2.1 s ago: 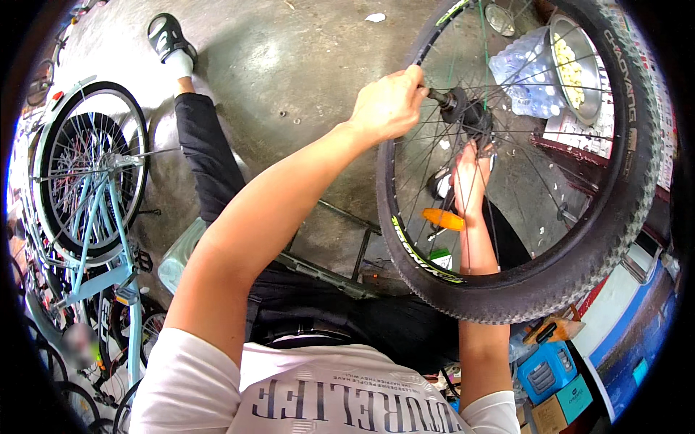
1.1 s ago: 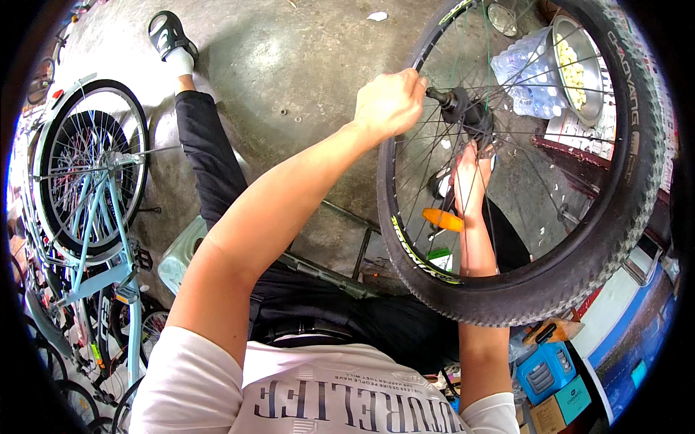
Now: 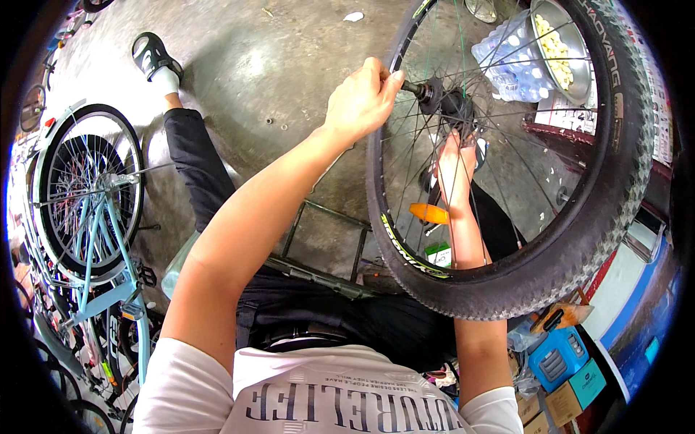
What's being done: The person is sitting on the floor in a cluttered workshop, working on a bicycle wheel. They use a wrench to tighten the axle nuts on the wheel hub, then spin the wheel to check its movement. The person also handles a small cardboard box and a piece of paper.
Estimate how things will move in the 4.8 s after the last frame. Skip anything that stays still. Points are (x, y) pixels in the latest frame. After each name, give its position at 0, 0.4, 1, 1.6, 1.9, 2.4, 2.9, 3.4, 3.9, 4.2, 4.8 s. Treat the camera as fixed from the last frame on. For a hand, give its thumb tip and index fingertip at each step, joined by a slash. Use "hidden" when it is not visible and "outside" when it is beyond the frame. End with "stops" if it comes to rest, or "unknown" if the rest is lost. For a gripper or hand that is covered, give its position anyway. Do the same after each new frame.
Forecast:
left hand: (394, 74)/(380, 83) (395, 76)/(383, 82) (394, 81)/(380, 85) (394, 82)/(380, 87) (392, 84)/(376, 88) (396, 82)/(385, 84) (402, 89)/(390, 86) (404, 87)/(389, 87) (402, 84)/(388, 86) (403, 83)/(387, 82) (406, 79)/(390, 80)
right hand: (453, 136)/(450, 133) (451, 138)/(449, 139) (451, 140)/(446, 154) (449, 140)/(449, 146) (446, 145)/(448, 141) (451, 143)/(448, 144) (454, 145)/(446, 158) (458, 141)/(455, 152) stops

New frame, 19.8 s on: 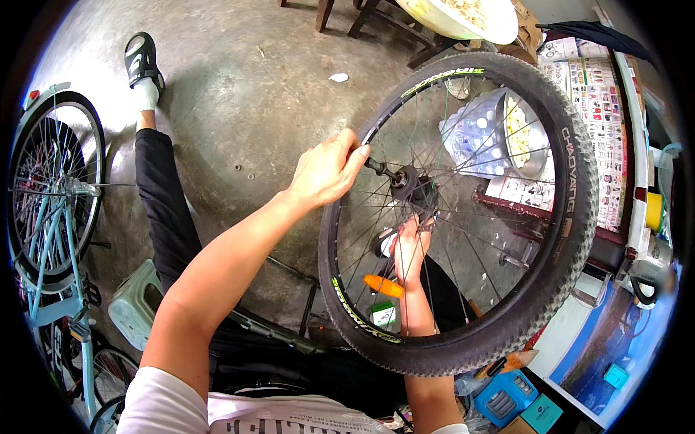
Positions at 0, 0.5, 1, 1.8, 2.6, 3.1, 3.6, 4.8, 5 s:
dark metal axle rod: (379, 168) (380, 168) (379, 168) (321, 156) (255, 152) (270, 162) (254, 183) (234, 169) (233, 190)
left hand: (365, 150)/(350, 150) (366, 152)/(354, 153) (365, 156)/(349, 157) (270, 133)/(268, 156) (223, 158)/(226, 172) (245, 173)/(250, 181) (231, 192)/(235, 200) (218, 191)/(223, 194) (222, 216)/(227, 217)

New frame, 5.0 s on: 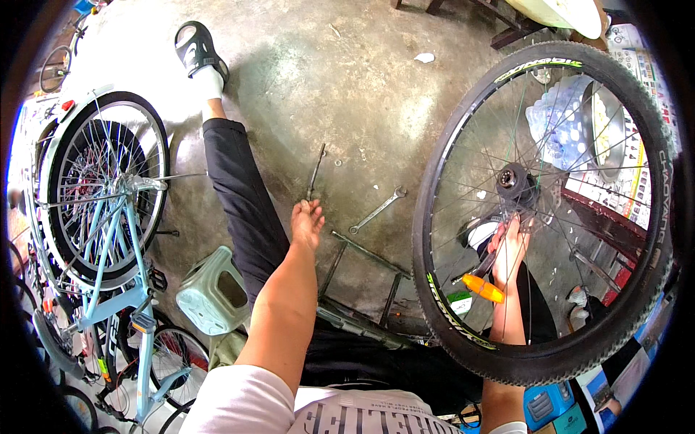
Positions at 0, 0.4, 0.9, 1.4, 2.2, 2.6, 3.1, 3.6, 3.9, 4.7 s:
red-handled pliers: (493, 245) (493, 246) (493, 245) (494, 247) (494, 245) (493, 245) (494, 246) (497, 246) (487, 243) (478, 240)
left hand: (303, 201)/(308, 202) (297, 206)/(303, 208) (304, 206)/(302, 209) (297, 202)/(290, 199) (303, 205)/(297, 203) (310, 206)/(301, 204) (312, 201)/(305, 198) (313, 204)/(302, 199) (305, 188)/(292, 183) (505, 198)/(497, 165)
right hand: (515, 215)/(506, 225) (515, 216)/(505, 224) (515, 215)/(506, 225) (515, 218)/(509, 224) (515, 216)/(507, 226) (514, 216)/(506, 223) (516, 217)/(509, 225) (515, 218)/(510, 226) (506, 214)/(500, 221) (502, 209)/(495, 214)

